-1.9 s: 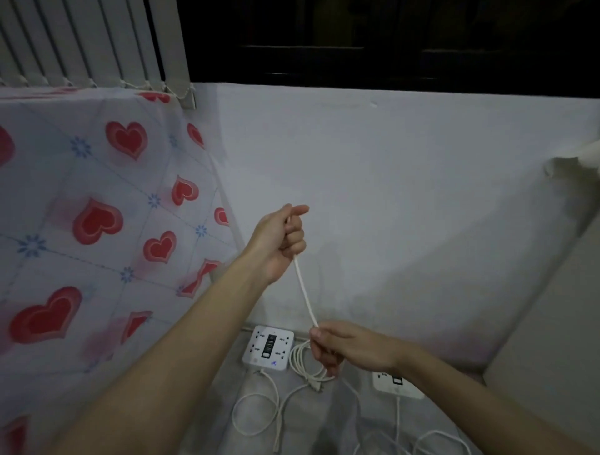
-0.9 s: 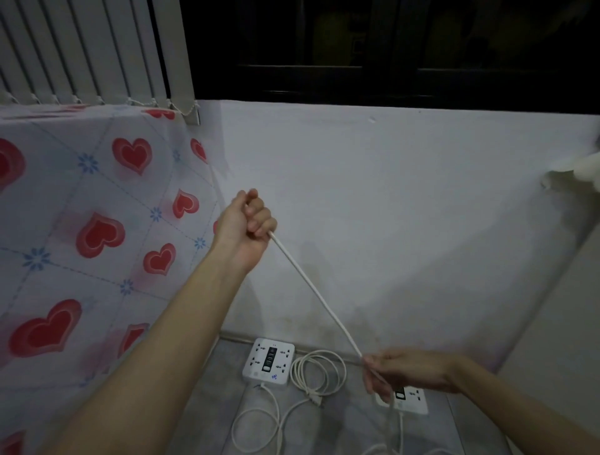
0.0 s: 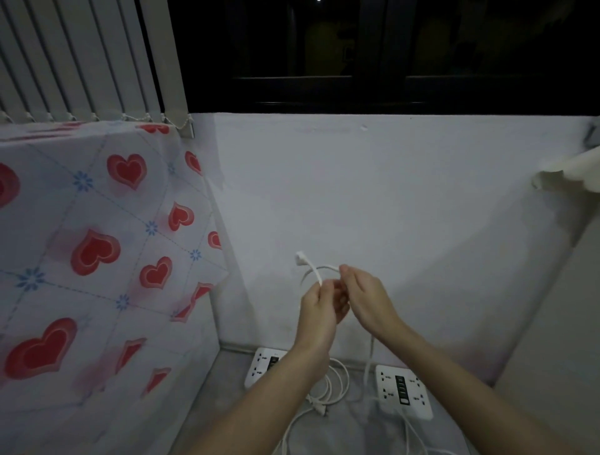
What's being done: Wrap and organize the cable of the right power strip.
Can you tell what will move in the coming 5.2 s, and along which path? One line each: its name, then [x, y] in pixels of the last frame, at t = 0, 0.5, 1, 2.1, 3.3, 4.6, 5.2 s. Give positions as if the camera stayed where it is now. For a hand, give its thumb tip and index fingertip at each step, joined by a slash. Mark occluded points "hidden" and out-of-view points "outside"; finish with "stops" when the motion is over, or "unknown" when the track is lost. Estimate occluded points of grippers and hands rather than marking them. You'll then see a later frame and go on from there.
white power cable with plug: [328, 272] [310, 276] [276, 258] [327, 303] [299, 196] [263, 200] [310, 245]
left hand: [330, 282]/[351, 287] [290, 240]/[298, 242] [214, 179]/[218, 183] [328, 287]/[347, 286] [289, 135]/[300, 139] [253, 162]/[258, 164] [329, 248]/[330, 255]
right hand: [343, 265]/[339, 291] [330, 296]/[337, 323] [364, 339]/[380, 366] [332, 291]/[323, 309] [389, 289]/[401, 308] [361, 299]/[372, 318] [378, 276]/[379, 297]

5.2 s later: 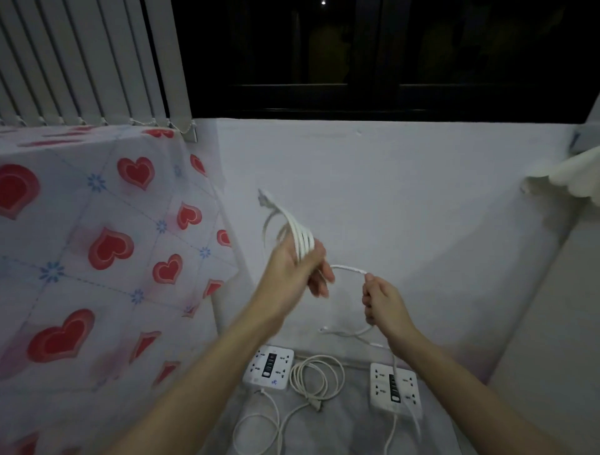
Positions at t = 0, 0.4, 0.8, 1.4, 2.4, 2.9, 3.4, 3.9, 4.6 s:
white power cable with plug: [303, 244] [319, 307] [315, 284] [297, 242] [288, 256] [255, 244] [257, 237] [314, 305] [330, 302]
left hand: [319, 247]/[320, 253] [318, 278]/[341, 288] [319, 262]/[326, 266] [295, 214]/[302, 218] [290, 225]/[289, 232] [248, 210]/[247, 220] [250, 205]/[255, 211] [322, 313]/[322, 309] [334, 294]/[343, 301]
right hand: [368, 275]/[368, 294] [321, 284]/[320, 307] [327, 292]/[333, 313] [360, 309]/[337, 291] [354, 301]/[355, 318] [352, 318]/[358, 340] [347, 308]/[353, 335] [339, 289]/[334, 301] [344, 305]/[352, 313]

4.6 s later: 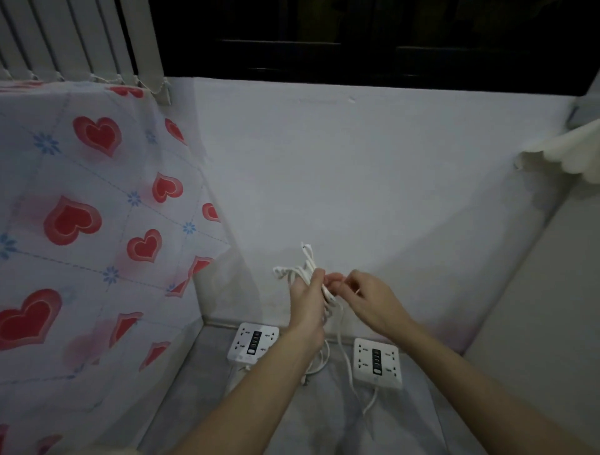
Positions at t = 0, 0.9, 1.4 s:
white power cable with plug: [317, 280] [435, 371] [425, 372]
left hand: [321, 271]/[330, 278] [450, 420]/[450, 394] [433, 402]/[432, 378]
right hand: [332, 283]/[340, 290] [449, 378]/[441, 384] [439, 378]/[440, 385]

